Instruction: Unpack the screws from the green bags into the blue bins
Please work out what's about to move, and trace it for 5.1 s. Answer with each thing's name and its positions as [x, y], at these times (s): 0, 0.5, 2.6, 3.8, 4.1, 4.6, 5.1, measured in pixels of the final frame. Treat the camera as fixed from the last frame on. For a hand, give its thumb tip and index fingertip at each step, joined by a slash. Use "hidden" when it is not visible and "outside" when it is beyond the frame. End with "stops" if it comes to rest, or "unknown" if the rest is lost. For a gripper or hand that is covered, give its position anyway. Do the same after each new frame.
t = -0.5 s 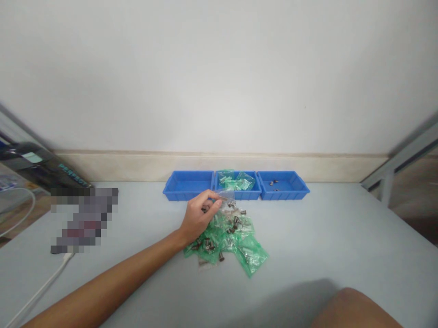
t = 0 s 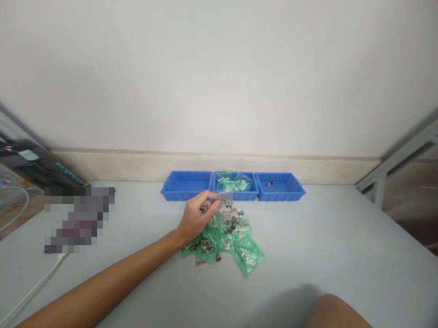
small clear plastic bag: [224, 200] [224, 197] [226, 197] [225, 199] [223, 198] [193, 173] [191, 186]
left hand: [218, 201]/[217, 203] [218, 199]/[217, 202] [178, 236]/[174, 236] [219, 201]/[219, 203] [216, 198]/[215, 201] [192, 175]/[191, 173] [187, 238]/[185, 235]

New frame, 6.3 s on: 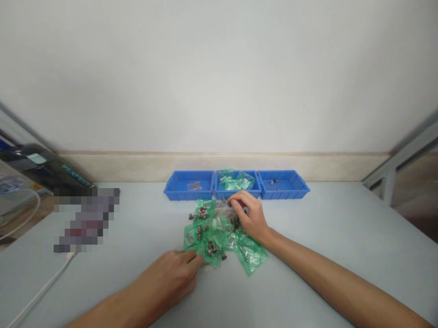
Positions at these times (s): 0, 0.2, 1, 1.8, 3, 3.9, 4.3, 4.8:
left hand: [185, 267]/[195, 273] [197, 246]/[203, 253] [225, 197]/[227, 194] [224, 200]/[225, 196] [225, 204]/[224, 201] [222, 201]/[223, 199] [221, 201]/[224, 197] [222, 201]/[221, 194]

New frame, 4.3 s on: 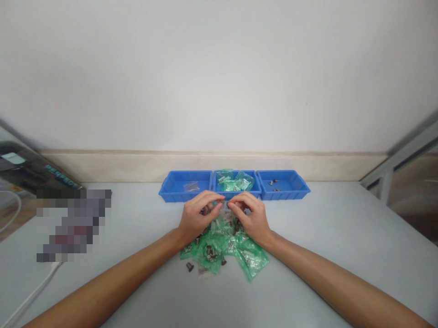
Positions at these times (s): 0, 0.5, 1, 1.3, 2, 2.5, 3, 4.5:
right hand: [230, 202]/[229, 206] [229, 203]/[224, 199] [227, 204]/[224, 202] [226, 205]/[224, 203] [228, 204]/[226, 201] [228, 204]/[226, 202] [229, 203]/[227, 206] [229, 205]/[223, 201]

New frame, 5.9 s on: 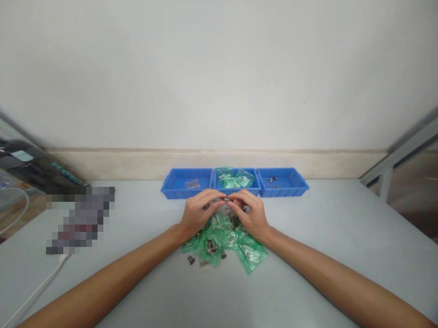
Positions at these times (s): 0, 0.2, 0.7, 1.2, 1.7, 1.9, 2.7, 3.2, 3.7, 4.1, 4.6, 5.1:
dark metal screw: hidden hidden hidden hidden hidden hidden [234, 206] [229, 195] [228, 196] stops
left hand: [224, 201]/[226, 197] [225, 202]/[225, 199] [225, 201]/[225, 198] [224, 202]/[225, 197] [217, 196]/[223, 197] [217, 196]/[223, 196] [217, 196]/[223, 197] [217, 196]/[223, 197] [220, 198]/[223, 197] [222, 199]/[223, 197] [224, 201]/[225, 199] [225, 203]/[226, 198]
right hand: [228, 201]/[226, 200] [228, 201]/[225, 202] [229, 200]/[225, 201] [228, 201]/[227, 203] [259, 165]/[259, 170] [242, 179]/[241, 182] [243, 212]/[234, 213] [233, 197]/[226, 196] [233, 199]/[225, 193] [231, 202]/[226, 202] stops

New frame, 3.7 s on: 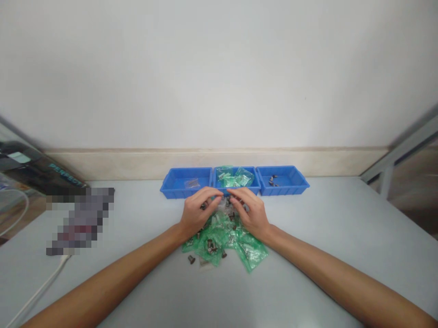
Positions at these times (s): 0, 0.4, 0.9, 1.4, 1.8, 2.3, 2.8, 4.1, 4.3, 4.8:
right hand: [233, 199]/[225, 193] [231, 201]/[225, 201] [231, 200]/[227, 201] [231, 200]/[226, 200] [230, 201]/[226, 201] [232, 199]/[229, 202] [233, 199]/[228, 202] [231, 201]/[226, 197] [229, 203]/[224, 198] [227, 204]/[224, 201]

